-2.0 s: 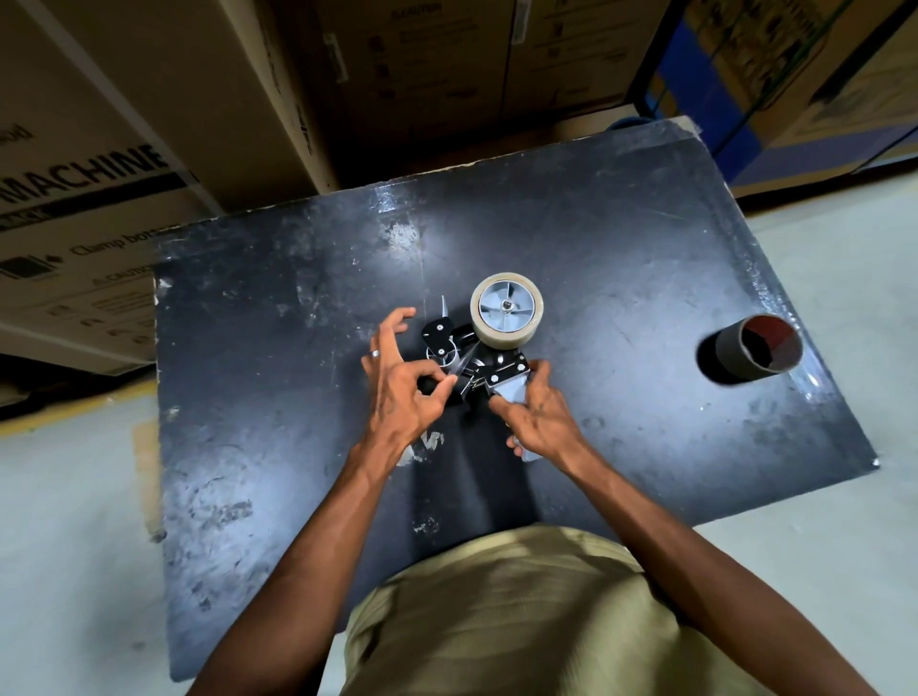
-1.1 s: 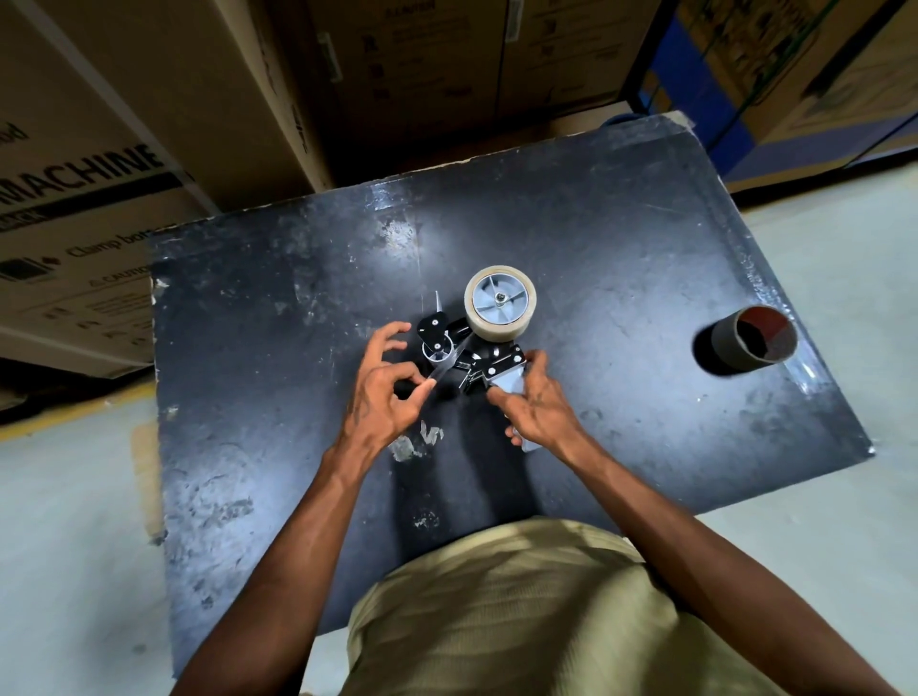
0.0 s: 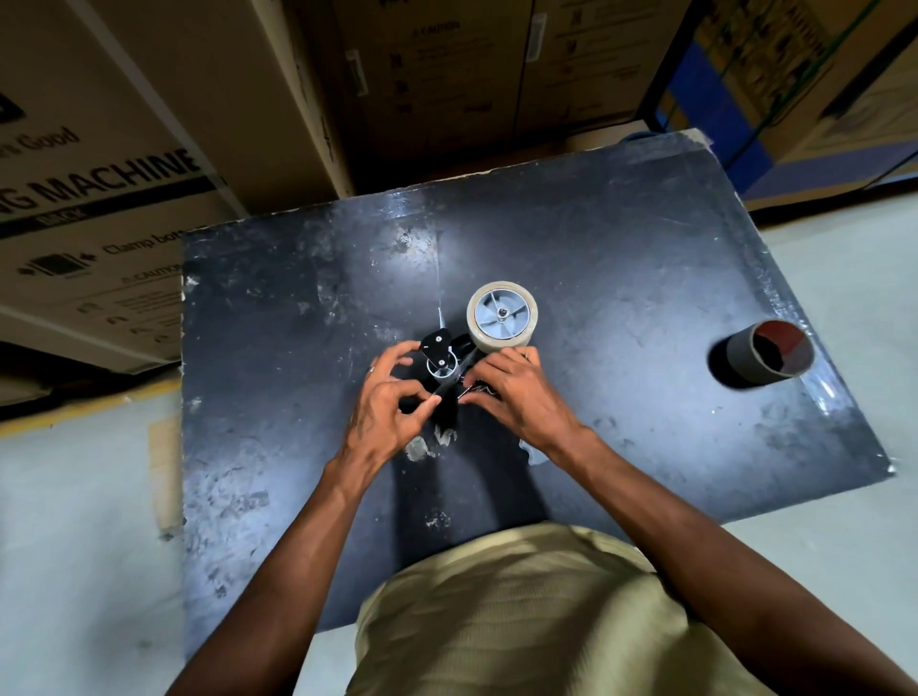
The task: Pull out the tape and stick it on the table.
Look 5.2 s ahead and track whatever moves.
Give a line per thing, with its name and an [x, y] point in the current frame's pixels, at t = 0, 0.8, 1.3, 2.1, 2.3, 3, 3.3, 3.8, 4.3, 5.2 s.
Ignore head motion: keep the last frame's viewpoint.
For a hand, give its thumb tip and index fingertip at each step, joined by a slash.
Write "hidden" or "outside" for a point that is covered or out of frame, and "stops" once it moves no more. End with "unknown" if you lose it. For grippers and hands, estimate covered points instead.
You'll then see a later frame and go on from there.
tape dispenser gun with tape roll: [491, 353] [492, 365] [493, 362] [539, 324] [553, 313] [563, 287] [563, 285] [567, 289] [588, 329] [567, 405]
strip of clear tape: [443, 390] [443, 398] [439, 397] [487, 351] [503, 341] [517, 326] [519, 323] [523, 327] [537, 361] hidden
left hand: [439, 406]/[433, 408] [440, 411]/[434, 406] [437, 413]/[426, 398] [483, 368]/[455, 313] [508, 347]/[472, 303] [507, 321]/[492, 308] [513, 325]/[499, 314] [518, 333]/[513, 326] [545, 398]/[540, 359] [525, 470]/[534, 397]
right hand: [462, 395]/[472, 385] [493, 407]/[534, 382] [501, 406]/[496, 416] [545, 372]/[542, 380] [550, 360]/[549, 367] [560, 337]/[562, 345] [561, 334]/[561, 341] [564, 338]/[562, 341] [584, 389]/[578, 400] [554, 457]/[569, 473]

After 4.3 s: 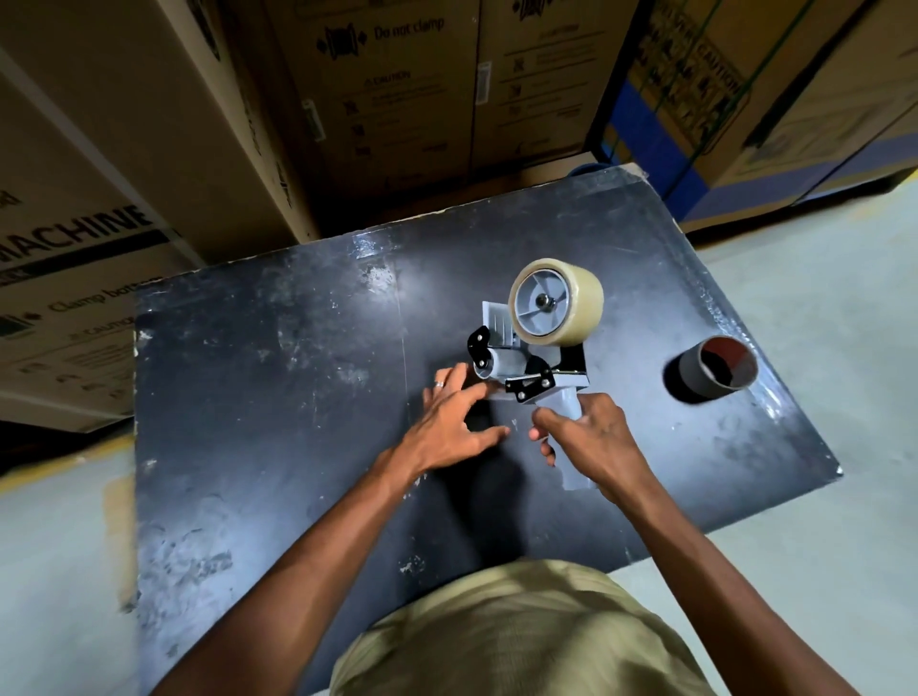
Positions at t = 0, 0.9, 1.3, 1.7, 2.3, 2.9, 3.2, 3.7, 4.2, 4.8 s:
tape dispenser gun with tape roll: [542, 360] [531, 435] [533, 447] [537, 453] [533, 467] [535, 479] [541, 493] [556, 524] [552, 518] [553, 512]
left hand: [509, 430]/[503, 390] [496, 504]/[501, 428] [497, 508]/[501, 430] [496, 507]/[496, 429] [497, 508]/[505, 418] [498, 509]/[503, 419] [500, 509]/[508, 414] [499, 516]/[511, 413] [498, 518]/[508, 438] [508, 531]/[500, 419]
right hand: [543, 419]/[539, 431] [523, 489]/[539, 503] [531, 504]/[546, 519] [536, 510]/[557, 529] [542, 529]/[559, 536] [543, 542]/[566, 554] [552, 558]/[576, 573] [563, 591]/[598, 617] [561, 584]/[590, 604] [559, 578]/[571, 569]

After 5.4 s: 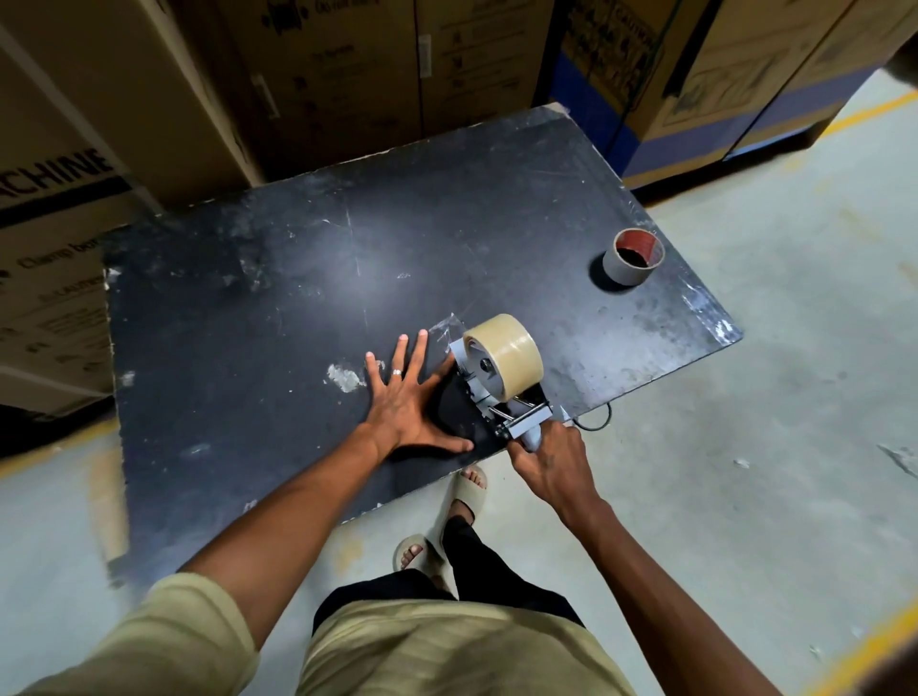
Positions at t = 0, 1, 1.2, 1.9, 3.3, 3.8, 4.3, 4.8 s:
tape dispenser gun with tape roll: [503, 386] [535, 432] [538, 436] [544, 454] [558, 474] [555, 475] [581, 519] [592, 502]
left hand: [469, 449]/[451, 351] [481, 478]/[477, 392] [482, 476]/[478, 395] [475, 482]/[483, 426] [469, 470]/[489, 401] [457, 470]/[490, 400] [476, 478]/[490, 403] [494, 498]/[496, 417]
right hand: [509, 438]/[516, 431] [547, 492]/[570, 500] [550, 498]/[574, 505] [568, 518]/[582, 526] [579, 544]/[590, 548] [577, 547]/[592, 555] [606, 592]/[622, 605] [615, 577]/[627, 594]

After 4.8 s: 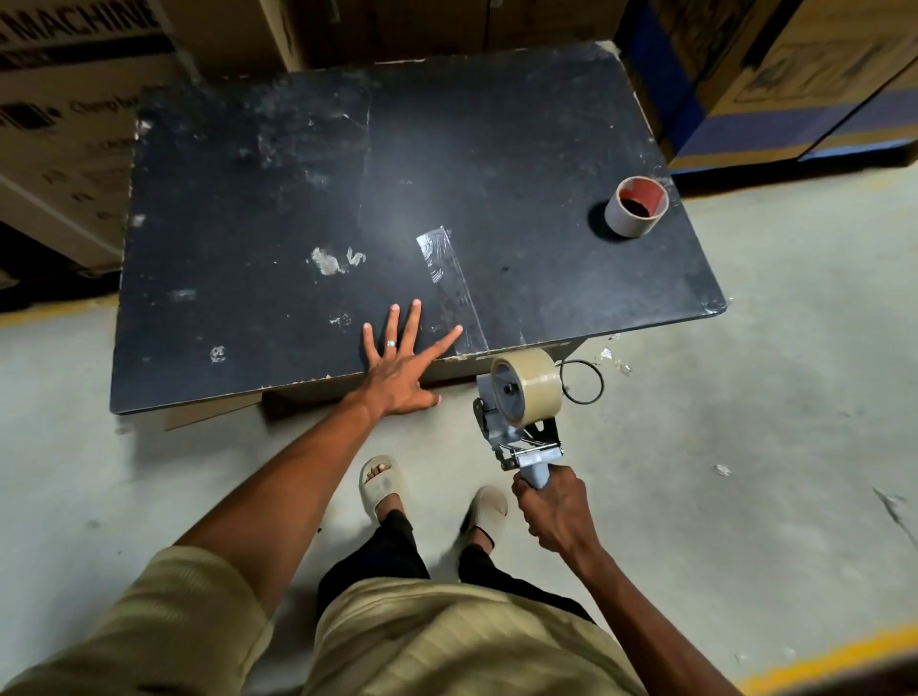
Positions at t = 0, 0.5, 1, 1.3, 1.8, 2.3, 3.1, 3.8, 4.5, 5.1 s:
tape dispenser gun with tape roll: [522, 419] [538, 389] [552, 337] [545, 305] [520, 242] [464, 191] [477, 112] [491, 111] [522, 134] [497, 120]
left hand: [437, 401]/[455, 325] [437, 404]/[430, 315] [492, 325]/[477, 284] [462, 306]/[466, 260] [435, 252]/[426, 241] [365, 198]/[358, 184] [402, 106]/[401, 99] [434, 98]/[426, 108] [379, 139]/[396, 161] [381, 155]/[399, 177]
right hand: [522, 486]/[530, 503] [524, 454]/[532, 462] [528, 391]/[529, 398] [525, 356]/[519, 363] [509, 293]/[503, 299] [469, 245]/[460, 253] [495, 162]/[492, 174] [521, 152]/[516, 176] [511, 174]/[508, 178] [486, 165]/[487, 169]

